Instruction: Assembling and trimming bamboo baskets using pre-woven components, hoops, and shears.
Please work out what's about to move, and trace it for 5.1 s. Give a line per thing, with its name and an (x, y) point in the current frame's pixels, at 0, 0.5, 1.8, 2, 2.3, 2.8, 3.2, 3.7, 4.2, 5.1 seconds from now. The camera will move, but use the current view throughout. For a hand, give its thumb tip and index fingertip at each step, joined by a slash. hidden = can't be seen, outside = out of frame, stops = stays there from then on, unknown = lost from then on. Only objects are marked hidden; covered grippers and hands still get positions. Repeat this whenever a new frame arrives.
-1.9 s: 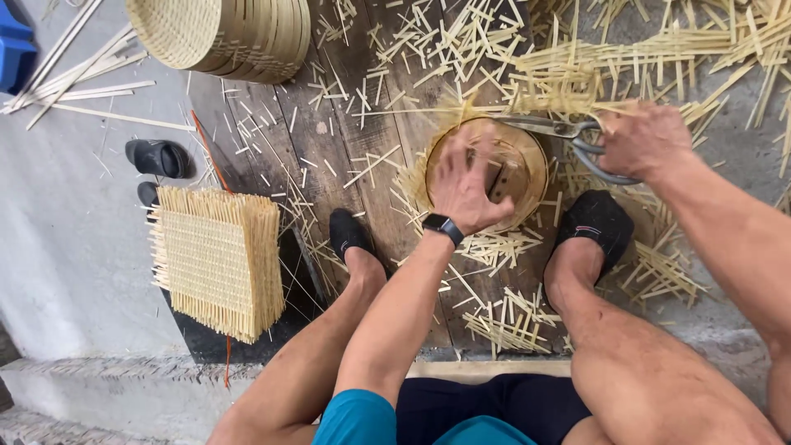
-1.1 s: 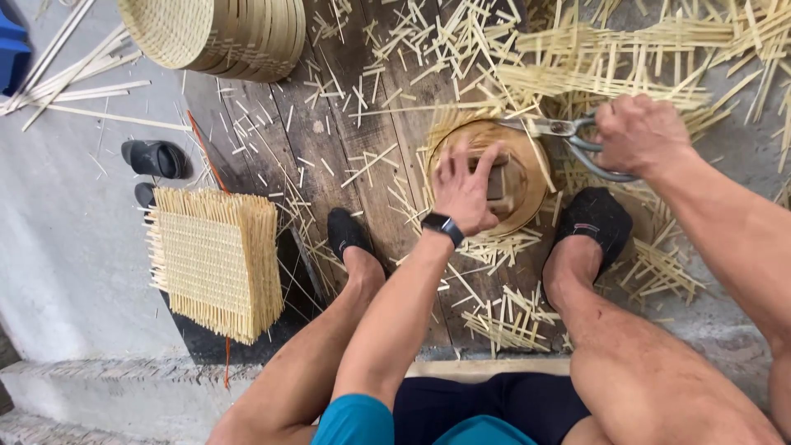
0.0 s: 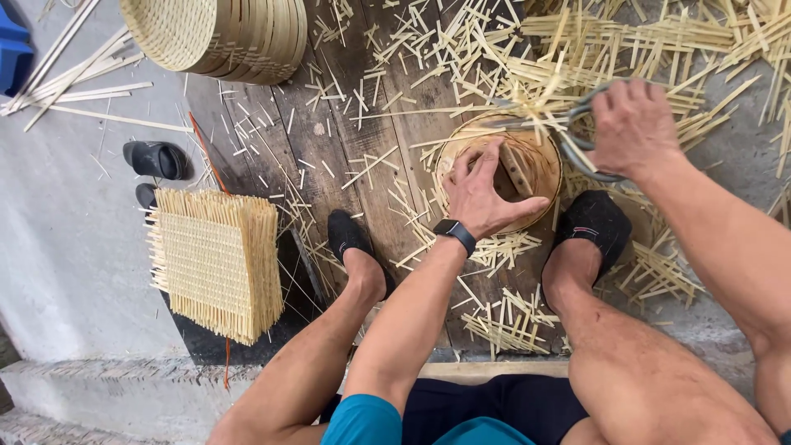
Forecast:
large metal shears: (564, 124) (560, 125) (670, 81) stops
round wooden mold with legs: (507, 171) (502, 176) (494, 188) (496, 184) (500, 186) (496, 168) (529, 177) (556, 180) (659, 156) (662, 158)
round woven bamboo basket: (498, 173) (495, 175) (497, 185) (499, 183) (502, 186) (497, 173) (491, 171) (481, 168) (454, 172) (192, 11)
left hand: (532, 200)/(499, 135) (506, 226)/(519, 157) (471, 115)/(466, 117) (434, 166)/(431, 171) (447, 182)/(445, 181) (466, 211)/(472, 209) (472, 204)/(464, 176) (430, 158)/(443, 161) (491, 186)/(463, 153) (256, 75)/(264, 63)
right hand: (586, 134)/(616, 106) (595, 128)/(613, 112) (546, 164)/(561, 164) (550, 184)/(567, 181) (553, 186)/(563, 184) (546, 200)/(540, 203) (508, 209)/(563, 143) (581, 192)/(586, 150) (697, 181)/(675, 163) (706, 164)/(691, 142)

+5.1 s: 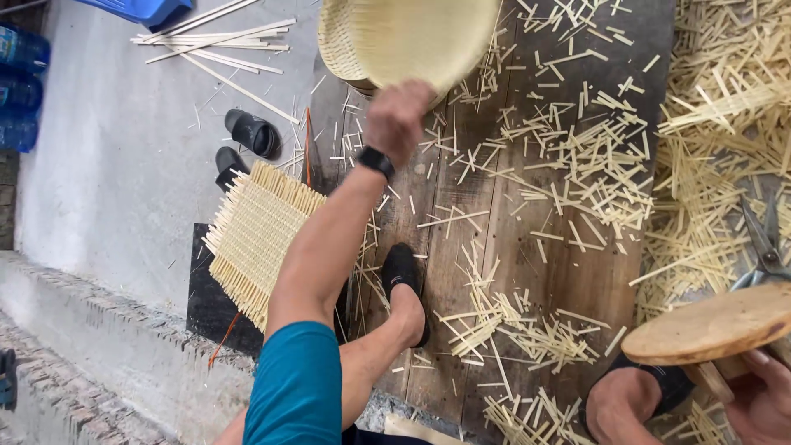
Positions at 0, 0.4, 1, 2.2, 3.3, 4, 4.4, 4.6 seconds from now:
round wooden mold with legs: (714, 329) (707, 334) (661, 316) (513, 263) (513, 263) (513, 263) hidden hidden
round woven bamboo basket: (423, 35) (364, 20) (361, 26) stops
woven bamboo mat: (260, 239) (260, 239) (260, 239) (260, 239) (260, 239) (237, 189) (547, 237) (554, 232)
left hand: (416, 98)/(427, 93) (373, 72)/(384, 57) (462, 130)/(451, 102) (307, 32)/(314, 46) (317, 109)/(290, 77) (247, 228)/(253, 216) (519, 312)/(540, 289) (502, 253)/(483, 217)
right hand: (750, 352)/(738, 327) (742, 358)/(736, 336) (702, 344)/(690, 320) (467, 8)/(479, 17) (559, 102)/(569, 90) (628, 254)/(633, 259) (640, 245)/(622, 240) (603, 260)/(615, 243)

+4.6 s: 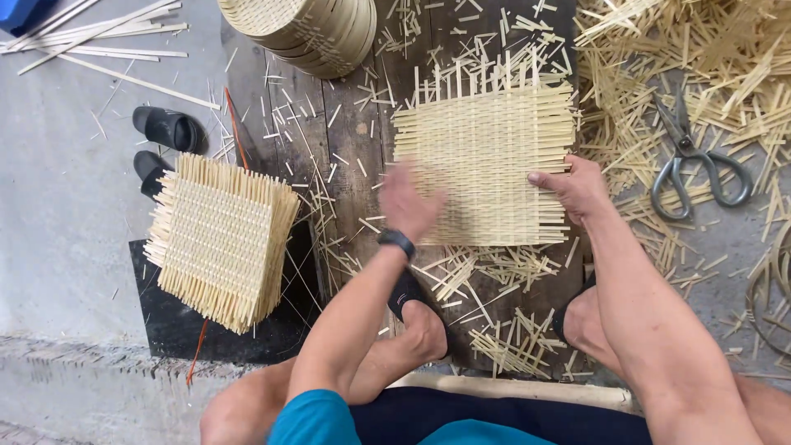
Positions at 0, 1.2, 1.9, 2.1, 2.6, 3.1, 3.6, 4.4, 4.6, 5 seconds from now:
bamboo hoop: hidden hidden (578, 268) (599, 270) (534, 179) (500, 162) (485, 175) (491, 171) stops
left hand: (448, 198)/(423, 172) (475, 100)/(449, 55) (493, 120)/(525, 185) (482, 131)/(500, 202) (426, 134)/(431, 162) (400, 137)/(406, 166) (424, 180)/(419, 171) (429, 182)/(421, 174) stops
right hand: (530, 178)/(535, 163) outside (538, 186)/(537, 184) (519, 200)/(515, 200) (649, 111)/(627, 163) (607, 122)/(609, 170) (540, 166)/(545, 150) (544, 156)/(551, 149) stops

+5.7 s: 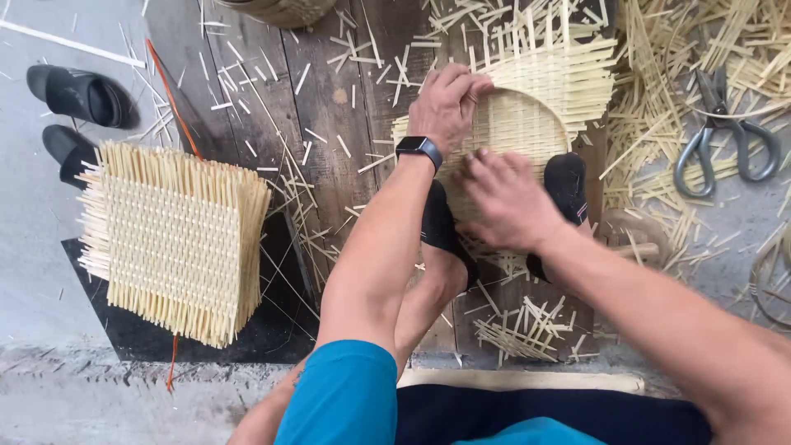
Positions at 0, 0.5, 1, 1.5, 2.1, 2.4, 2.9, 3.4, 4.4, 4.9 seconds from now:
large metal shears: (719, 121) (719, 121) (719, 121) (719, 121) (719, 121) (719, 121) (738, 127) (781, 199) (692, 158) (683, 146)
round wooden mold with legs: hidden hidden hidden hidden (533, 132) (512, 127) (558, 145) (557, 152) (607, 159) (591, 164)
woven bamboo mat: (509, 130) (502, 161) (492, 166) (487, 143) (544, 132) (514, 131) (549, 149) (550, 154) (582, 157) (570, 161)
bamboo hoop: (504, 155) (501, 155) (490, 160) (487, 143) hidden hidden hidden hidden hidden hidden
left hand: (483, 77)/(482, 72) (492, 70)/(477, 86) (429, 113)/(416, 105) (426, 101)/(408, 100) (497, 197)/(524, 177) (519, 151)/(466, 127) (570, 180)/(554, 104) (548, 191)/(567, 115) (595, 196)/(602, 121) (564, 198)/(607, 123)
right hand: (467, 206)/(465, 159) (512, 76)/(513, 85) (435, 102)/(464, 89) (577, 43)/(590, 43) (732, 127)/(747, 100) outside (683, 182)/(706, 169) (645, 204)/(652, 196) (634, 172)/(667, 161) (658, 154)/(686, 154)

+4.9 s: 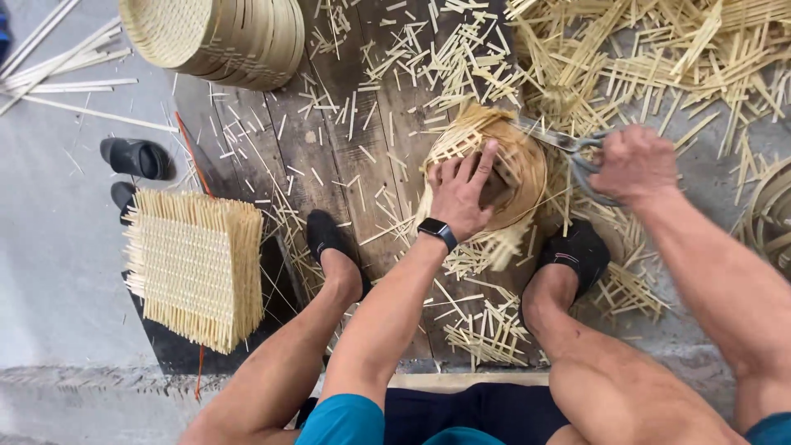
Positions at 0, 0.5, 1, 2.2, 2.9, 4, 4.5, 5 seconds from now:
large metal shears: (576, 147) (593, 131) (572, 141) (573, 138) (553, 135) (541, 146) (656, 104) (650, 128)
round wooden mold with legs: (497, 176) (486, 167) (485, 173) (482, 175) (488, 182) (487, 191) (478, 196) (483, 204)
woven bamboo mat: (486, 176) (474, 164) (472, 169) (480, 177) (481, 182) (479, 192) (480, 195) (486, 201)
left hand: (490, 209)/(489, 140) (497, 195)/(467, 140) (496, 197)/(451, 143) (493, 215)/(473, 145) (464, 220)/(504, 163) (483, 225)/(509, 190) (469, 150)/(456, 130) (491, 143)/(482, 140)
right hand: (593, 156)/(625, 152) (614, 147)/(635, 148) (587, 150)/(614, 147) (614, 135)/(623, 138) (595, 143)/(608, 135) (578, 163)/(586, 142) (626, 138)/(680, 131) (526, 183)/(537, 183)

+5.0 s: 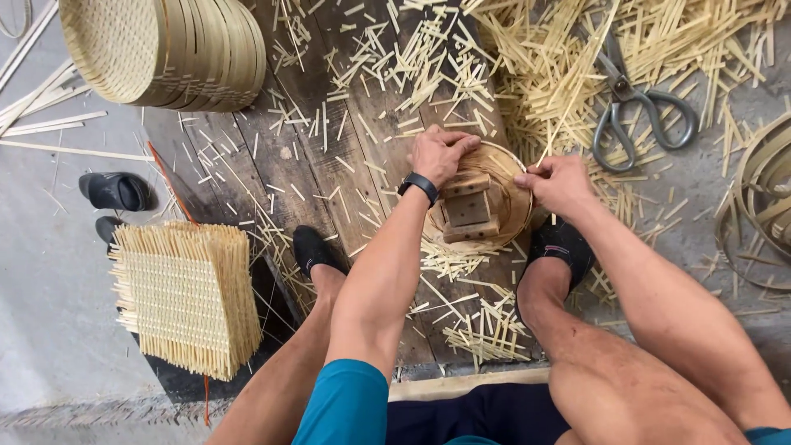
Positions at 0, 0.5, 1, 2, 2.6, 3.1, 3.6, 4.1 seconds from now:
round wooden mold with legs: (475, 201) (474, 203) (477, 193) (514, 201) (580, 170) (591, 178) (595, 178) (565, 194)
woven bamboo mat: (477, 198) (475, 202) (478, 194) (447, 200) (427, 187) (148, 61) (131, 61) (130, 58)
left hand: (478, 140)/(469, 137) (421, 188)/(421, 187) (442, 224)/(450, 218) (385, 185)/(412, 197) (485, 213)/(469, 186) (191, 113)/(199, 81) (163, 95)/(165, 71) (169, 106)/(170, 78)
right hand: (516, 178)/(528, 177) (526, 198)/(532, 195) (529, 219)/(523, 220) (515, 243)/(547, 163) (593, 222)/(638, 149) (602, 221)/(625, 174) (609, 220)/(636, 161) (582, 237)/(605, 166)

